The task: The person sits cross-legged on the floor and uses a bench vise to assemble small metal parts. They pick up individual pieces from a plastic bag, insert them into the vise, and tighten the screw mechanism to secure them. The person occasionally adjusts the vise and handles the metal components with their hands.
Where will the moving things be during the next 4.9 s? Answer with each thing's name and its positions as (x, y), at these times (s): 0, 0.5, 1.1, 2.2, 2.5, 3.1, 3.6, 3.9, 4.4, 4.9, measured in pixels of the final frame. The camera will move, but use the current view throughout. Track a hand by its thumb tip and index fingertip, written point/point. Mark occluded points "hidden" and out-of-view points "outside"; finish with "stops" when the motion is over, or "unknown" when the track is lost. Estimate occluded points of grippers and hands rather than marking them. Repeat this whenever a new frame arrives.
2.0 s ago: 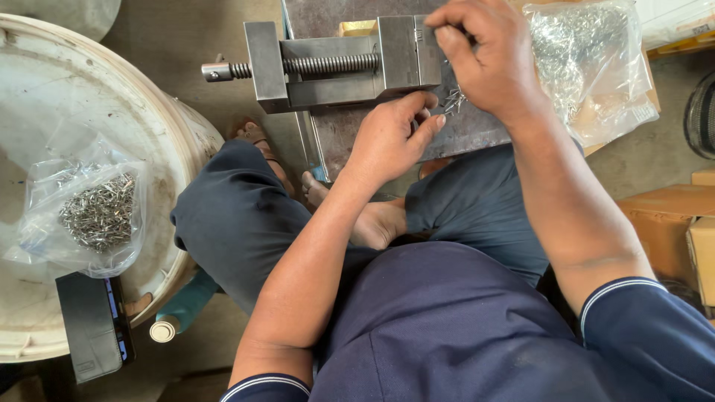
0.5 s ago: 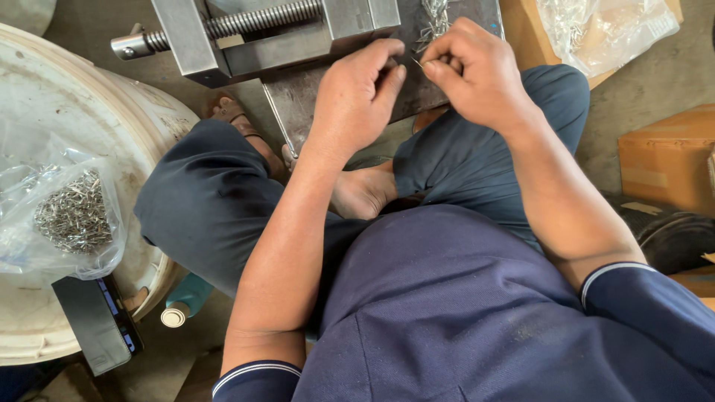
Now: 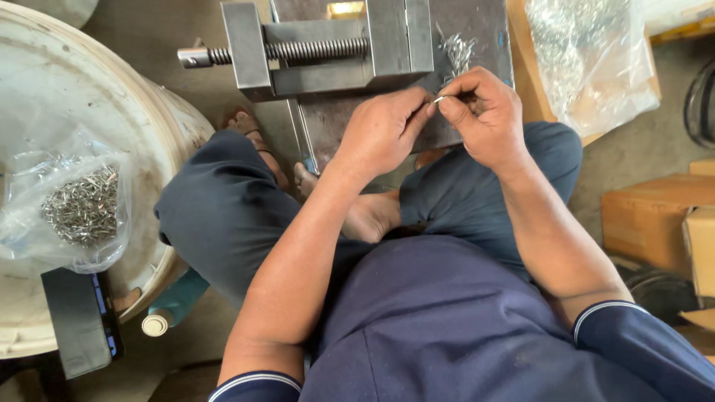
small bent metal pin: (437, 100) outside (405, 8) hidden hidden hidden hidden hidden hidden hidden
small bent metal pin: hidden hidden hidden (443, 89) (436, 101) (434, 99) (427, 26) (417, 0) (415, 1) hidden
left hand: (434, 108)/(422, 111) (436, 116)/(430, 97) (435, 116)/(429, 95) (431, 111)/(430, 91) (429, 110)/(427, 89) (430, 103)/(425, 105) (441, 113)/(432, 101) (443, 113)/(433, 101) (443, 112)/(434, 100) (434, 112)/(427, 101)
right hand: (441, 99)/(448, 95) outside (426, 10)/(421, 7) (454, 91)/(459, 89) (448, 95)/(451, 94) (441, 105)/(438, 94) (450, 29)/(452, 21) outside (437, 2)/outside (476, 37)/(477, 33)

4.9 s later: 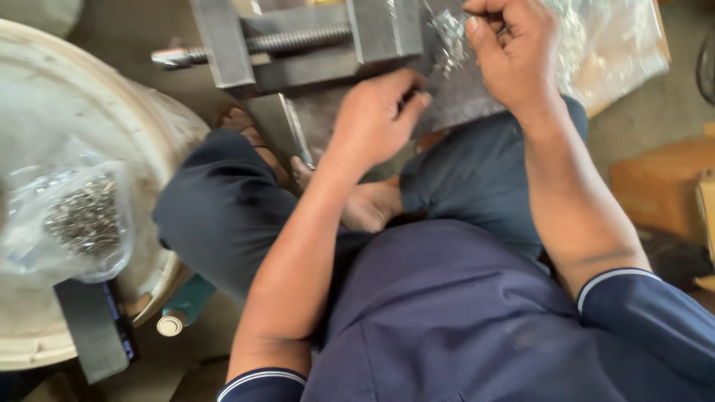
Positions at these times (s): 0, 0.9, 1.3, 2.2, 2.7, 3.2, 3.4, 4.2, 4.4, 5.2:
small bent metal pin: hidden (442, 81) (431, 86) (398, 2) outside outside outside outside hidden hidden
left hand: (427, 100)/(420, 88) (434, 97)/(430, 68) (431, 92)/(415, 98) (435, 102)/(425, 81) (435, 102)/(426, 81) (435, 102)/(428, 80) (435, 103)/(427, 81) (436, 102)/(426, 81) (432, 100)/(424, 76) (421, 98)/(418, 76)
right hand: (470, 16)/(471, 11) (459, 75)/(456, 79) (439, 86)/(438, 78) outside outside outside outside outside (437, 3)/outside (468, 67)/(468, 60)

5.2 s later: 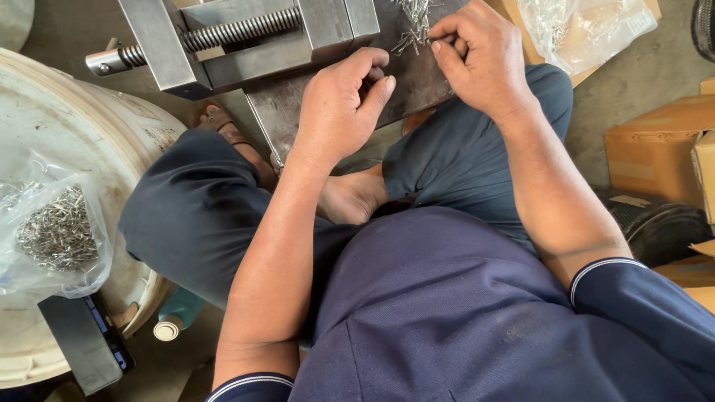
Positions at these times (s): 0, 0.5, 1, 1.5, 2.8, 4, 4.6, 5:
small bent metal pin: hidden hidden (397, 50) (401, 58) (385, 51) (388, 21) outside outside
left hand: (391, 82)/(386, 59) (389, 80)/(385, 60) (390, 81)/(387, 58) (391, 83)/(385, 56) (387, 61)/(400, 62) (374, 63)/(372, 61) (381, 64)/(383, 75) (383, 65)/(385, 75)
right hand: (441, 44)/(440, 37) (436, 42)/(436, 36) (413, 47)/(414, 46) (413, 57)/(419, 57) (398, 43)/(401, 42) (401, 10)/(409, 3) outside outside

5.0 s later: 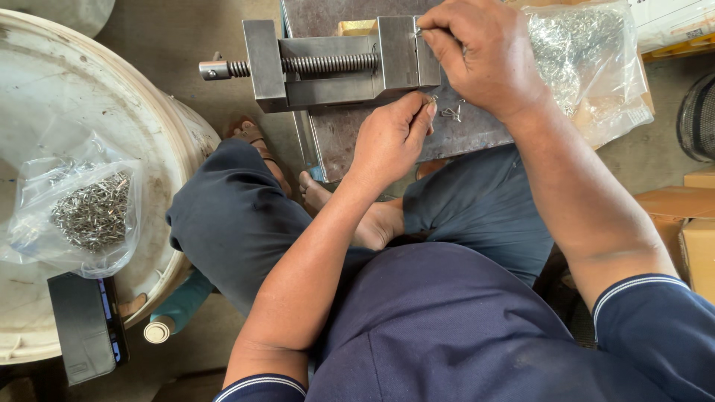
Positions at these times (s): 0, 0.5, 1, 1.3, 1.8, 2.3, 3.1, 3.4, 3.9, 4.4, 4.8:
small bent metal pin: (432, 97) (426, 97) (438, 87) (418, 37) (411, 43) hidden hidden hidden hidden hidden hidden
small bent metal pin: hidden hidden hidden hidden hidden (430, 100) (422, 35) (420, 38) hidden hidden hidden
left hand: (433, 106)/(431, 115) (427, 108)/(422, 107) (433, 112)/(425, 114) (434, 114)/(426, 117) (434, 113)/(428, 113) (426, 109)/(420, 110) (440, 124)/(432, 110) (441, 124)/(433, 110) (427, 110)/(425, 105) stops
right hand: (436, 34)/(434, 30) (435, 100)/(440, 92) (449, 79)/(453, 80) (431, 35)/(434, 34) (428, 40)/(429, 36) (436, 106)/(437, 98) (438, 32)/(437, 31) (433, 38)/(432, 32) (465, 97)/(463, 93) (469, 119)/(467, 113) (459, 123)/(457, 112)

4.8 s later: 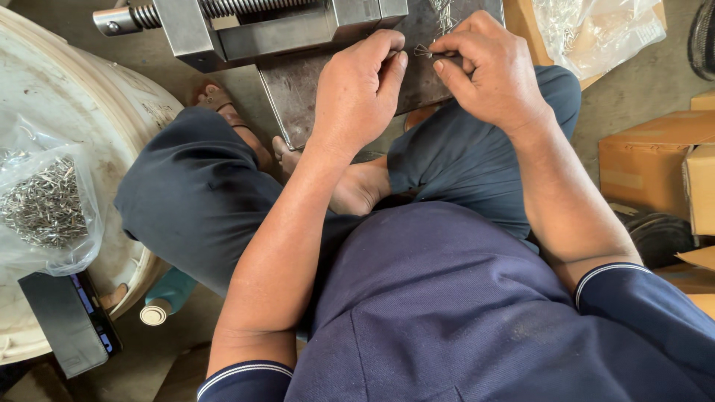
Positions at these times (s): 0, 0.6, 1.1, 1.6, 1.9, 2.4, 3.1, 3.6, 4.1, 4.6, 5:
small bent metal pin: hidden (435, 51) (435, 53) (425, 57) (419, 53) outside hidden hidden hidden hidden hidden
small bent metal pin: hidden hidden hidden hidden hidden hidden hidden (433, 51) (427, 45) (421, 38) (424, 50)
left hand: (404, 54)/(401, 44) (405, 56)/(401, 44) (406, 59)/(401, 47) (419, 70)/(418, 49) (417, 68)/(408, 70) (425, 76)/(416, 56) (415, 68)/(411, 55) (406, 62)/(405, 48) (405, 57)/(405, 45) (424, 70)/(417, 46) (417, 59)/(415, 48)
right hand: (443, 67)/(440, 52) (464, 57)/(462, 52) (452, 65)/(449, 59) (445, 51)/(442, 54) (428, 51)/(434, 49) outside outside (446, 57)/(446, 51) (425, 61)/(427, 56) (444, 37)/(443, 39) (442, 43)/(441, 49)

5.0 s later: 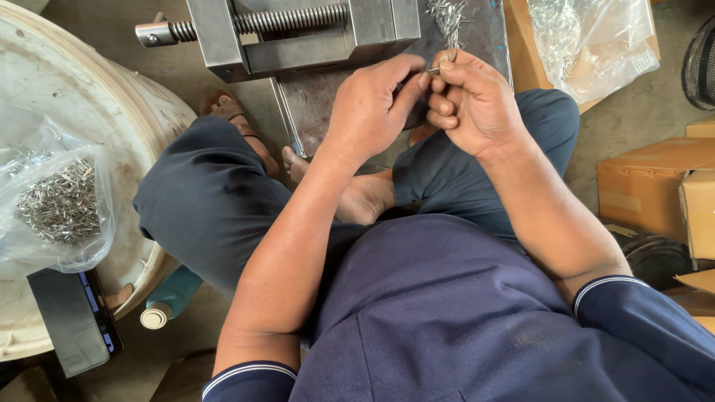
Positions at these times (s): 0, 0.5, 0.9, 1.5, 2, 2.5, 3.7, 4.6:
small bent metal pin: (432, 70) (430, 45) outside hidden hidden hidden hidden hidden
small bent metal pin: hidden hidden (445, 75) (445, 75) (438, 68) (442, 66) (422, 67) (409, 4)
left hand: (425, 78)/(424, 69) (425, 74)/(421, 78) (431, 86)/(422, 74) (428, 77)/(421, 65) (417, 79)/(413, 66) (418, 84)/(413, 70) (422, 77)/(415, 84) (424, 84)/(412, 65)
right hand: (449, 65)/(447, 70) (445, 41)/(451, 37) outside (440, 1)/outside (450, 72)/(450, 66) (451, 71)/(448, 61) (430, 69)/(434, 63) (424, 2)/(432, 4)

